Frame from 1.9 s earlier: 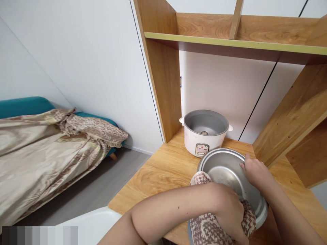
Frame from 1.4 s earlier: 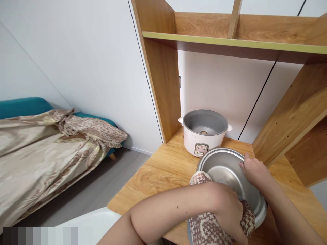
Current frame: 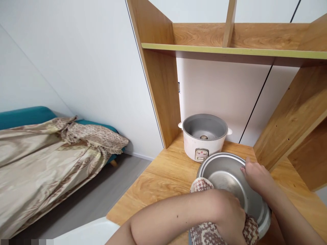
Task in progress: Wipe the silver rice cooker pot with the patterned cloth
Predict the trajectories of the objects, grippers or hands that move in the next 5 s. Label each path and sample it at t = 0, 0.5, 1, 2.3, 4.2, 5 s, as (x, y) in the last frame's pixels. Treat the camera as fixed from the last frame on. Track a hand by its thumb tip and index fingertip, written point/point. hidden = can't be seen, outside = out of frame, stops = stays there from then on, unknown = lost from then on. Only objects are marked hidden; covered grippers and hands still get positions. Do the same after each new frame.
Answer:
left hand: outside/(234, 227) outside/(234, 226) (232, 243)/(234, 230) (234, 237)/(236, 225) outside/(235, 228) outside/(233, 229)

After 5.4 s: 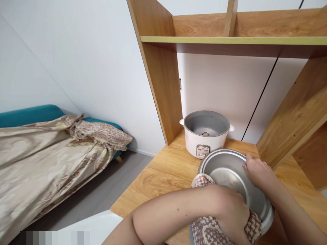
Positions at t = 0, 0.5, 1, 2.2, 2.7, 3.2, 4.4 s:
left hand: outside/(237, 224) outside/(236, 223) outside/(230, 230) (231, 244)/(229, 230) outside/(227, 234) outside/(229, 233) outside/(232, 232)

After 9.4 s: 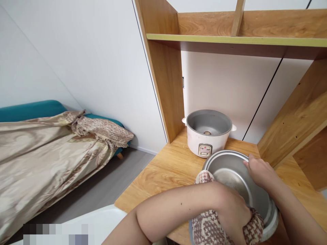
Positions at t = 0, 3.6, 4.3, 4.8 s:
left hand: outside/(236, 231) (231, 243)/(227, 227) (230, 243)/(227, 227) outside/(228, 229)

